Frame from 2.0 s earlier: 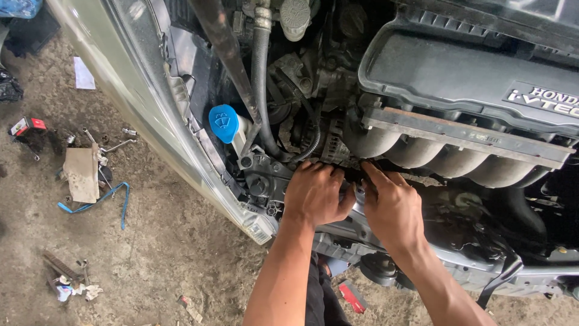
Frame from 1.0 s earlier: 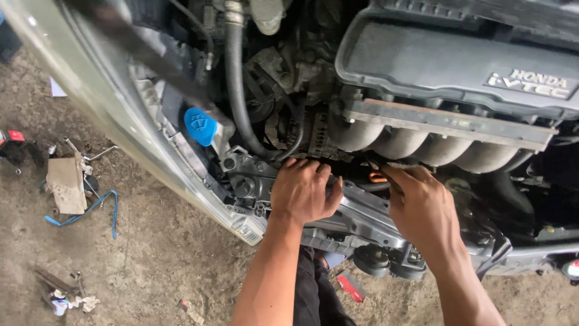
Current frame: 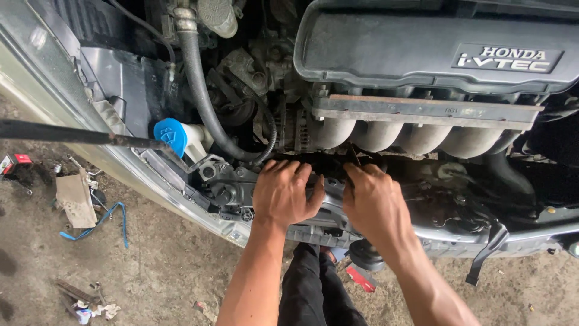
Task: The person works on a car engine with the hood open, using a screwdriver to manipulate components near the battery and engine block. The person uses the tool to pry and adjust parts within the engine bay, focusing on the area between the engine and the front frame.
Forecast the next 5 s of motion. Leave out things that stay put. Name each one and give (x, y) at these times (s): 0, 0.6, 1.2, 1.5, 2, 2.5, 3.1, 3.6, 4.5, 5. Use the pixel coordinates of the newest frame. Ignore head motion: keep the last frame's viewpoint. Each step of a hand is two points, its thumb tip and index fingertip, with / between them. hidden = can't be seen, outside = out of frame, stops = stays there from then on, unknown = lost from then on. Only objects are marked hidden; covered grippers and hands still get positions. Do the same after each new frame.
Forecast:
black-handled screwdriver: (354, 161) (353, 164) (358, 167) (353, 165) (360, 165) (358, 164) (360, 163) (367, 164) (353, 167) (360, 165)
right hand: (346, 186)/(344, 171) (345, 183)/(351, 167) (353, 185)/(364, 170) (347, 180)/(348, 163) (361, 179)/(361, 164) (354, 175)/(356, 159) (352, 177)/(359, 171) (364, 173)/(364, 164) (349, 179)/(350, 164) (352, 177)/(355, 163)

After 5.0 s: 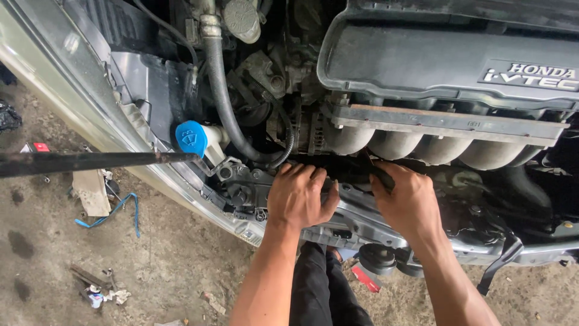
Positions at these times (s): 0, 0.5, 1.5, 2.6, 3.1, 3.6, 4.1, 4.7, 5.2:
black-handled screwdriver: (376, 171) (368, 170) (364, 181) (371, 161) (371, 160) (368, 177) (380, 168) (367, 160) (387, 203)
right hand: (368, 182)/(371, 168) (363, 183)/(366, 171) (370, 203)/(372, 177) (349, 178)/(355, 164) (358, 200)/(351, 172) (366, 188)/(371, 171) (373, 175)/(380, 164) (359, 179)/(362, 165) (410, 219)/(410, 203)

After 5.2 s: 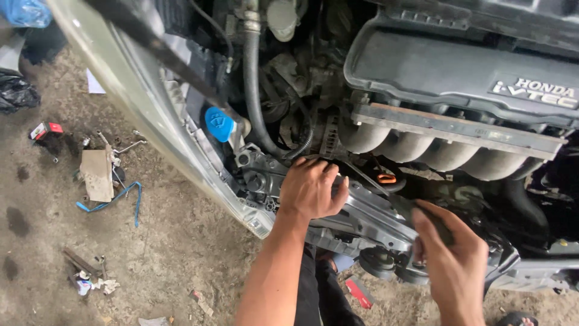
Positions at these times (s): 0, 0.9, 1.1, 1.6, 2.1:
black-handled screwdriver: (394, 200) (331, 125) (335, 133) (322, 97) (299, 83)
left hand: (344, 180)/(332, 179) (344, 182)/(331, 182) (343, 185)/(334, 174) (345, 192)/(336, 183) (338, 196)/(340, 182)
right hand: (415, 215)/(416, 202) (338, 145)/(344, 137) (338, 149)/(344, 140) (325, 112)/(329, 105) (319, 100)/(306, 72)

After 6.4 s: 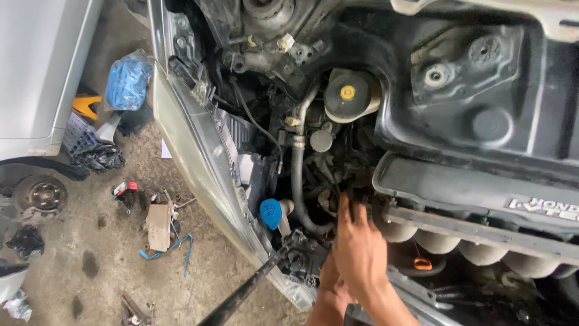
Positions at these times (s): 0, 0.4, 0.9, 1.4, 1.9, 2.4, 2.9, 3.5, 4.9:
black-handled screwdriver: (349, 195) (351, 204) (353, 205) (352, 198) (360, 208) (359, 215) (360, 218) (353, 206) (353, 186)
left hand: outside/(375, 325) (378, 319)/(375, 289) (375, 292)/(375, 256) (377, 290)/(375, 254) (363, 270)/(368, 258) (376, 289)/(376, 250) (377, 287)/(377, 252) (375, 284)/(376, 248) (384, 279)/(378, 262)
right hand: (350, 230)/(348, 193) (361, 242)/(356, 208) (352, 240)/(355, 205) (348, 241)/(355, 203) (369, 240)/(368, 207) (362, 238)/(366, 210) (360, 236)/(362, 219) (353, 244)/(362, 209) (363, 219)/(367, 183)

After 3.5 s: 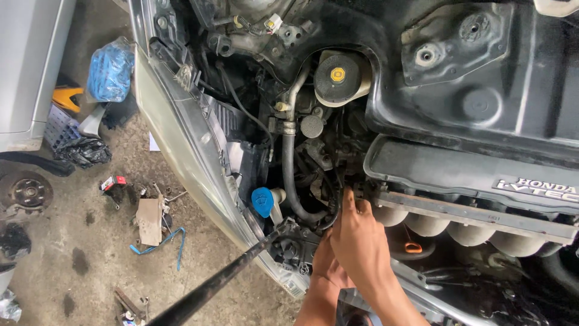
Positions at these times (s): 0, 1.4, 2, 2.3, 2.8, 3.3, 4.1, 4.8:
black-handled screwdriver: (343, 188) (342, 166) (325, 152) (324, 158) (322, 153) (330, 151) (335, 149) (316, 122)
left hand: (366, 266)/(367, 231) (375, 260)/(368, 243) (373, 261)/(366, 249) (372, 262)/(370, 235) (373, 259)/(370, 235) (368, 253)/(361, 238) (312, 163)/(293, 145) (287, 136)/(283, 141)
right hand: (343, 226)/(352, 191) (352, 198)/(356, 163) (330, 171)/(332, 139) (330, 179)/(335, 145) (332, 177)/(332, 146) (339, 171)/(338, 140) (349, 170)/(344, 137) (336, 155)/(322, 129)

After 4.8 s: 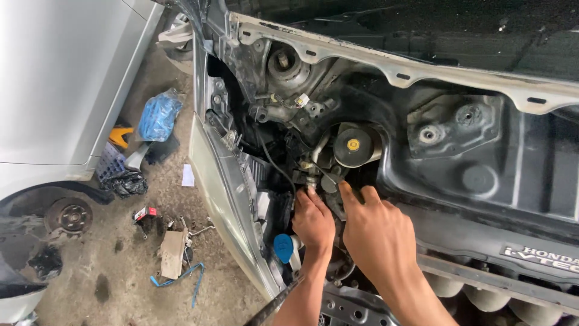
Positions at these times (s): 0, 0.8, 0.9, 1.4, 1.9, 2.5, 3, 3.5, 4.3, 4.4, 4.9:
black-handled screwdriver: (337, 183) (332, 179) (333, 174) (345, 196) (337, 173) (342, 169) (346, 181) (341, 167) (343, 181) stops
left hand: (310, 189)/(307, 192) (310, 188)/(307, 187) (310, 188)/(307, 188) (311, 186)/(304, 174) (314, 178)/(307, 172) stops
right hand: (354, 213)/(342, 189) (347, 206)/(340, 181) (352, 206)/(337, 180) (356, 217)/(356, 189) (352, 204)/(345, 177) (348, 195)/(348, 175) (346, 196)/(354, 179) (350, 194)/(343, 173) (341, 196)/(353, 181) (340, 195)/(350, 177) (342, 194)/(350, 172)

